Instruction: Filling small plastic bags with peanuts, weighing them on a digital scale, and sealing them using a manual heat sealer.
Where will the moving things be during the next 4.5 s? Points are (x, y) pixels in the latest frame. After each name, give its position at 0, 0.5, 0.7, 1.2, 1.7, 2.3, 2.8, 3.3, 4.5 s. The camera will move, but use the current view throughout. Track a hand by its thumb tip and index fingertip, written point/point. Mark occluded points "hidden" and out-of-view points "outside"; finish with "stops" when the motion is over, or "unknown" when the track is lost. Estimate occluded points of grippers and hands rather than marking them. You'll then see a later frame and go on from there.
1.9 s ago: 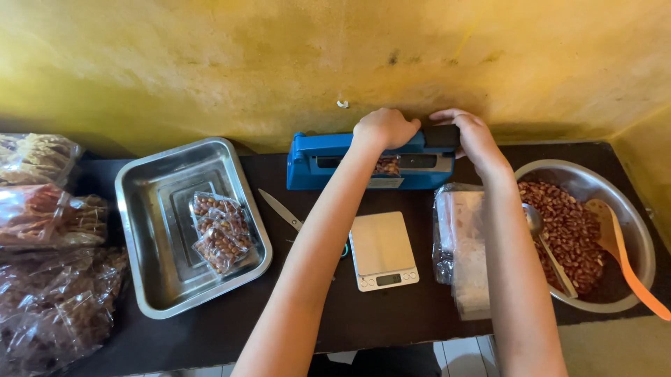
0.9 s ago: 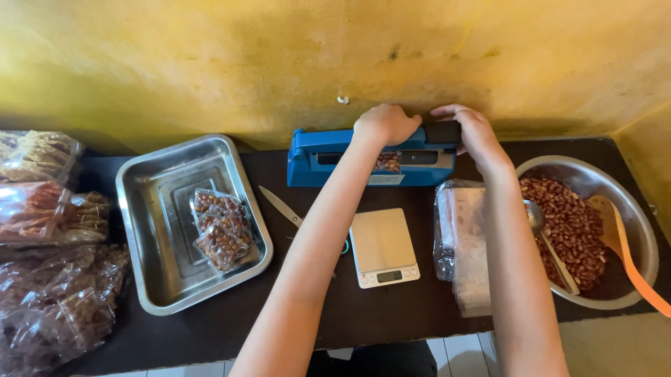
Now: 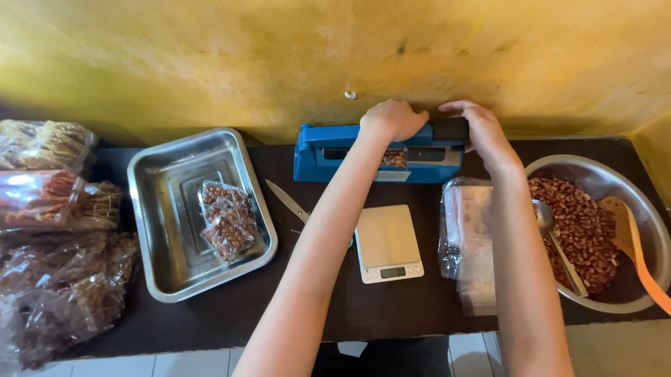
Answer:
small clear bag of peanuts: (394, 158) (394, 158) (394, 158) (394, 158) (394, 158) (394, 158) (387, 160) (386, 158) (439, 171)
left hand: (428, 112)/(403, 119) (429, 114)/(406, 120) (428, 115)/(406, 120) (431, 112)/(406, 117) (428, 113)/(406, 128) (413, 189)/(424, 187) (386, 165)/(390, 168) (377, 157)/(389, 166) (416, 192)/(424, 202)
right hand: (469, 116)/(446, 104) (468, 117)/(445, 105) (469, 116)/(447, 106) (465, 118)/(442, 107) (466, 119)/(442, 107) (467, 116)/(443, 108) (468, 112)/(454, 100) (482, 102)/(471, 90) (469, 151)/(456, 120)

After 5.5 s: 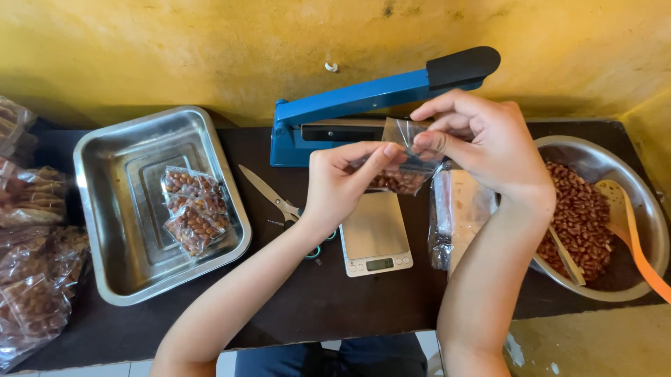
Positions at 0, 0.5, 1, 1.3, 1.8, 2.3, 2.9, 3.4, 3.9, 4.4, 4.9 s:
small clear bag of peanuts: (404, 162) (398, 168) (381, 157) (380, 158) (408, 164) (445, 240) (566, 221) (515, 237) (509, 243) (586, 236) (597, 240)
metal spoon: (563, 254) (563, 254) (563, 254) (563, 254) (563, 254) (584, 245) (617, 242) (635, 225) (618, 230) outside outside
left hand: (391, 150)/(401, 152) (386, 143)/(399, 129) (381, 138)/(380, 132) (382, 138)/(382, 133) (415, 183)/(421, 163) (451, 239)/(453, 232) (560, 212)/(556, 212) (523, 231)/(519, 220) (517, 237)/(513, 222) (588, 227)/(573, 232) (594, 233)/(583, 236)
right hand: (416, 139)/(415, 119) (411, 142)/(418, 135) (394, 146)/(400, 134) (396, 148)/(397, 134) (420, 171)/(417, 171) (549, 251)/(560, 227) (629, 249)/(632, 233) outside/(662, 227) outside/(670, 230) outside outside

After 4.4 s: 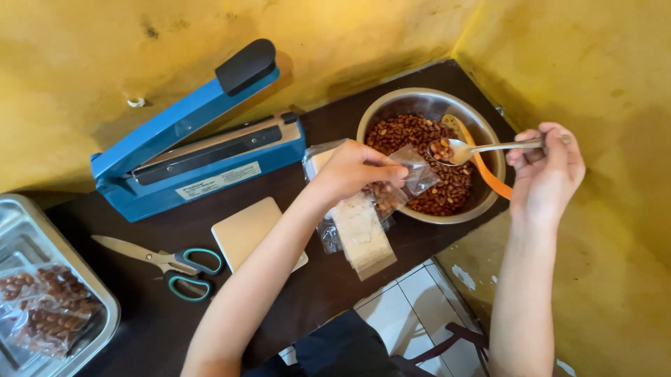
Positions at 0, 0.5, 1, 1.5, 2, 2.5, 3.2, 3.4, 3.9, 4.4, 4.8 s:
small clear bag of peanuts: (402, 180) (411, 181) (409, 182) (410, 179) (398, 163) (400, 167) (393, 165) (382, 156) (381, 156) (393, 166) (402, 174)
metal spoon: (491, 148) (495, 153) (488, 153) (473, 147) (459, 142) (456, 146) (480, 142) (467, 148) (454, 164) (496, 145) (476, 148)
left hand: (408, 170)/(405, 177) (415, 173)/(414, 177) (414, 177)/(414, 180) (415, 171)/(417, 177) (394, 169)/(399, 153) (396, 173)/(403, 161) (392, 179)/(401, 155) (379, 167)/(389, 154) (382, 165)/(389, 149) (389, 173)/(397, 164) (401, 186)/(408, 180)
right hand: (552, 130)/(542, 132) (552, 129)/(540, 131) (540, 126)/(528, 130) (526, 125)/(513, 127) (528, 139)/(518, 137) (528, 148)/(518, 143) (558, 153)/(548, 149) (522, 144)/(508, 145) (499, 149)/(486, 144) (562, 136)/(551, 136) (540, 134)/(524, 133)

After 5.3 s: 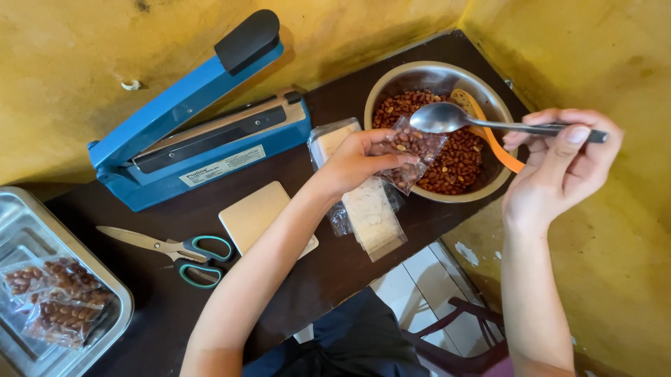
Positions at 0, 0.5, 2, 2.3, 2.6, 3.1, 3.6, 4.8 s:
small clear bag of peanuts: (411, 155) (409, 155) (409, 159) (398, 147) (402, 141) (408, 141) (411, 166) (413, 184)
metal spoon: (499, 125) (488, 135) (492, 124) (477, 119) (451, 131) (442, 151) hidden hidden
left hand: (411, 161)/(419, 146) (408, 160)/(418, 144) (409, 168)/(419, 155) (394, 152)/(403, 133) (403, 153)/(407, 127) (410, 156)/(412, 128) (423, 157)/(424, 130) (430, 164)/(420, 166)
right hand: (581, 129)/(568, 121) (558, 135)/(545, 128) (567, 110)/(551, 113) (529, 126)/(515, 120) (481, 127)/(463, 125) (451, 148)/(448, 142) (432, 147)/(433, 147) (436, 164)/(436, 163)

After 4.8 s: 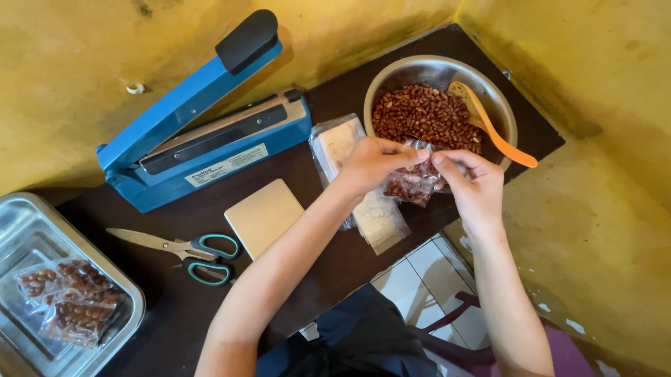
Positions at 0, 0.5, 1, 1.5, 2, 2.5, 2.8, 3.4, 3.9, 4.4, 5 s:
small clear bag of peanuts: (413, 175) (413, 172) (380, 171) (242, 196) (224, 187) (228, 189) (240, 188) (237, 193) (236, 216) (252, 224) (252, 223)
left hand: (430, 154)/(419, 156) (431, 153)/(426, 146) (388, 157)/(387, 144) (227, 160)/(240, 153) (203, 160)/(216, 156) (223, 170)/(223, 159) (222, 169)/(223, 158) (228, 182)/(225, 160) (237, 198)/(238, 186) (242, 202)/(249, 195) (230, 191)/(242, 189)
right hand: (436, 154)/(436, 153) (443, 150)/(442, 148) (392, 147)/(395, 145) (244, 155)/(250, 154) (242, 153)/(246, 147) (235, 172)/(239, 152) (265, 162)/(265, 152) (261, 164)/(262, 151) (250, 195)/(249, 185) (261, 203)/(257, 196) (245, 182)/(234, 181)

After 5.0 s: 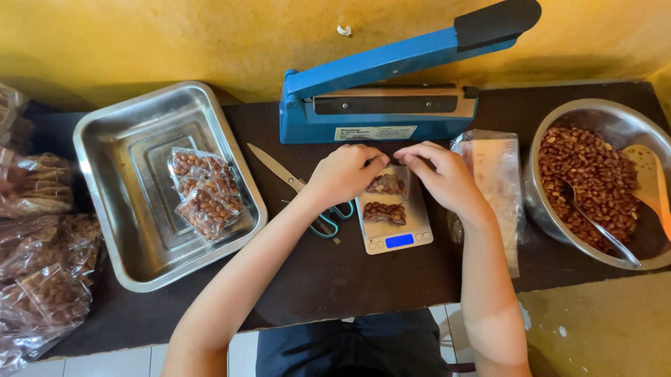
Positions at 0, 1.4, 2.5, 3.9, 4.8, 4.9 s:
small clear bag of peanuts: (385, 197) (403, 165) (405, 158) (414, 165) (400, 160) (400, 160)
left hand: (386, 159)/(386, 161) (411, 165)/(412, 130) (405, 137)/(406, 103) (412, 140)/(421, 139) (407, 148)/(407, 143) (406, 146)/(407, 142)
right hand: (405, 157)/(392, 152) (419, 158)/(432, 151) (426, 146)/(432, 141) (439, 146)/(441, 141) (411, 153)/(417, 146) (411, 152)/(416, 146)

